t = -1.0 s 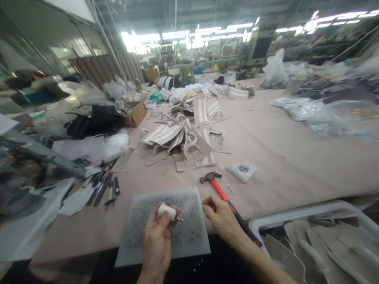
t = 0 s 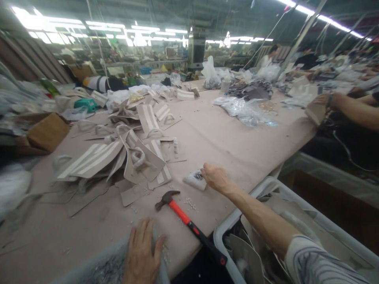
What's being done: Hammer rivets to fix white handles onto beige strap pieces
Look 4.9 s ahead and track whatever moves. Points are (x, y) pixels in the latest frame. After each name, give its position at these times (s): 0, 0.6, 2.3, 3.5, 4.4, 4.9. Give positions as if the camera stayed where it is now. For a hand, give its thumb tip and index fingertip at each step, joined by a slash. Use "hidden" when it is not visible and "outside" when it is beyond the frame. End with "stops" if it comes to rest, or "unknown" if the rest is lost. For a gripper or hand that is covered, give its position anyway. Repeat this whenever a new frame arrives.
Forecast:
red and black claw hammer: (188, 223) (188, 223) (188, 223) (183, 218) (173, 248) (182, 237)
white-wrapped metal punch: hidden hidden (100, 261) (127, 239) (135, 245) (135, 243)
beige panel with white handle: (144, 158) (144, 158) hidden outside stops
left hand: (160, 237)/(154, 220) (161, 236)/(154, 220) (107, 260)/(108, 251) (132, 238)/(133, 231) (138, 248)/(143, 243) (139, 249)/(143, 239)

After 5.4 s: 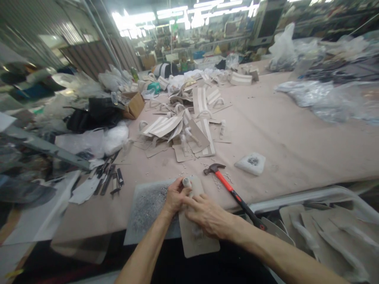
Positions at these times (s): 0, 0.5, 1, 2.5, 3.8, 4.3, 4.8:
red and black claw hammer: (233, 193) (233, 193) (233, 193) (220, 189) (236, 188) stops
white-wrapped metal punch: (187, 183) (180, 177) (187, 180) (192, 184) hidden (170, 182) (165, 183)
beige panel with white handle: (197, 134) (197, 134) (197, 134) (197, 134) (197, 134) (191, 140) (193, 216)
left hand: (192, 186)/(190, 182) (185, 178)/(181, 173) (191, 180)/(189, 177) (193, 185)/(196, 182) unknown
right hand: (198, 215)/(190, 214) (193, 198)/(197, 192) (199, 196)/(199, 189) (220, 182)/(226, 189) (153, 172)/(151, 165) (192, 135)/(195, 134) (196, 212)/(195, 195)

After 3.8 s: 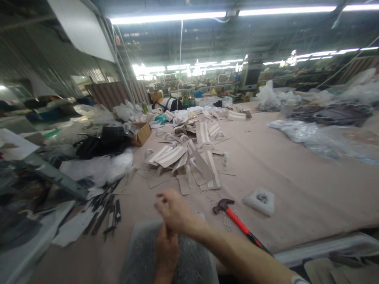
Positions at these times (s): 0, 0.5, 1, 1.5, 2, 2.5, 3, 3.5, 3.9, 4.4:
red and black claw hammer: (243, 228) (243, 228) (243, 228) (243, 228) (242, 236) (223, 237) (230, 237) (245, 236) stops
white-wrapped metal punch: hidden (172, 221) (167, 223) (183, 222) (188, 223) (190, 227) (190, 227) (189, 225) (154, 204) (187, 214)
beige panel with white handle: (201, 168) (195, 172) (200, 272) (199, 277) (203, 281) (203, 281) (203, 281) (203, 281) (200, 261) (204, 274)
right hand: (156, 209)/(155, 200) (195, 166)/(198, 165) (203, 265)/(201, 239) (207, 266)/(206, 242) (238, 236)/(239, 235) (220, 235)/(226, 242) (224, 240)/(228, 245) (206, 268)/(194, 261) (209, 242)/(205, 238) (193, 248)/(196, 239)

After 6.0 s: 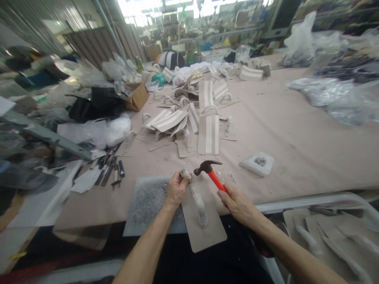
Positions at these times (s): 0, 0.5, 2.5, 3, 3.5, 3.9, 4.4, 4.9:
red and black claw hammer: (226, 193) (226, 179) (239, 188) (239, 188) (239, 188) (239, 188) (236, 186) (226, 184)
beige panel with white handle: (208, 135) (208, 135) (208, 135) (213, 136) (189, 188) (195, 210) stops
right hand: (219, 190)/(223, 198) (219, 180)/(223, 188) unknown

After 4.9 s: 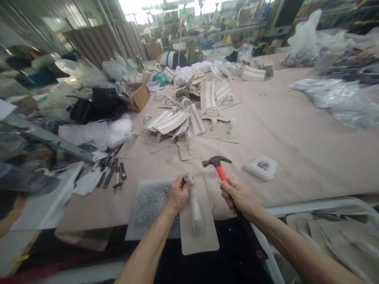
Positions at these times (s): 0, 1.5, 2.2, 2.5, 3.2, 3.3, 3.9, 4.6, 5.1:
red and black claw hammer: (229, 189) (242, 191) (242, 191) (242, 191) (242, 191) (242, 191) (231, 195) (236, 190) (239, 192)
white-wrapped metal punch: (188, 178) (173, 167) (190, 179) (191, 179) (194, 181) (195, 182) (196, 184) (196, 184) (175, 177)
left hand: (192, 182)/(192, 177) (177, 165)/(174, 165) (194, 181)/(192, 176) (195, 182)/(194, 178) (196, 186)/(197, 182) (197, 187)/(198, 182) (197, 188)/(200, 186) (198, 189)/(201, 185) (180, 176)/(180, 176)
right hand: (222, 183)/(224, 189) (195, 207)/(191, 205) (194, 201)/(195, 194) (193, 205)/(195, 199) (221, 192)/(223, 185) (234, 193)/(236, 188) (229, 193)/(235, 200) (234, 190)/(235, 194) (209, 194)/(205, 183)

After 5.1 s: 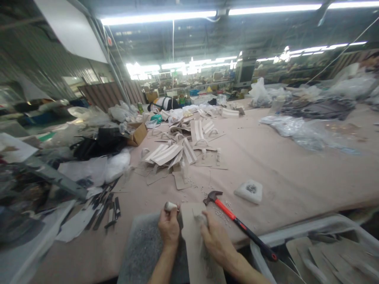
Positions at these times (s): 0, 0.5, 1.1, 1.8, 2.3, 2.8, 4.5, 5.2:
red and black claw hammer: (236, 221) (236, 221) (236, 221) (236, 221) (236, 221) (234, 221) (228, 216) (228, 216)
white-wrapped metal punch: (171, 207) (173, 206) (176, 205) (186, 204) (189, 207) (190, 207) (191, 208) (178, 201)
beige panel with white handle: (182, 176) (182, 176) (187, 173) (198, 257) (198, 256) (199, 255) hidden (194, 251)
left hand: (175, 206)/(175, 206) (181, 206)/(182, 206) (180, 204)/(179, 204) (191, 205)/(190, 203) (192, 210)/(192, 206) (192, 212)/(194, 208) (197, 209)/(195, 208) (184, 204)/(181, 200)
right hand: (203, 221)/(200, 210) (167, 192)/(164, 189) (183, 164)/(184, 162) (197, 247)/(192, 224) (195, 247)/(193, 228) (235, 222)/(235, 222) (192, 227)/(186, 228) (184, 236)/(187, 232)

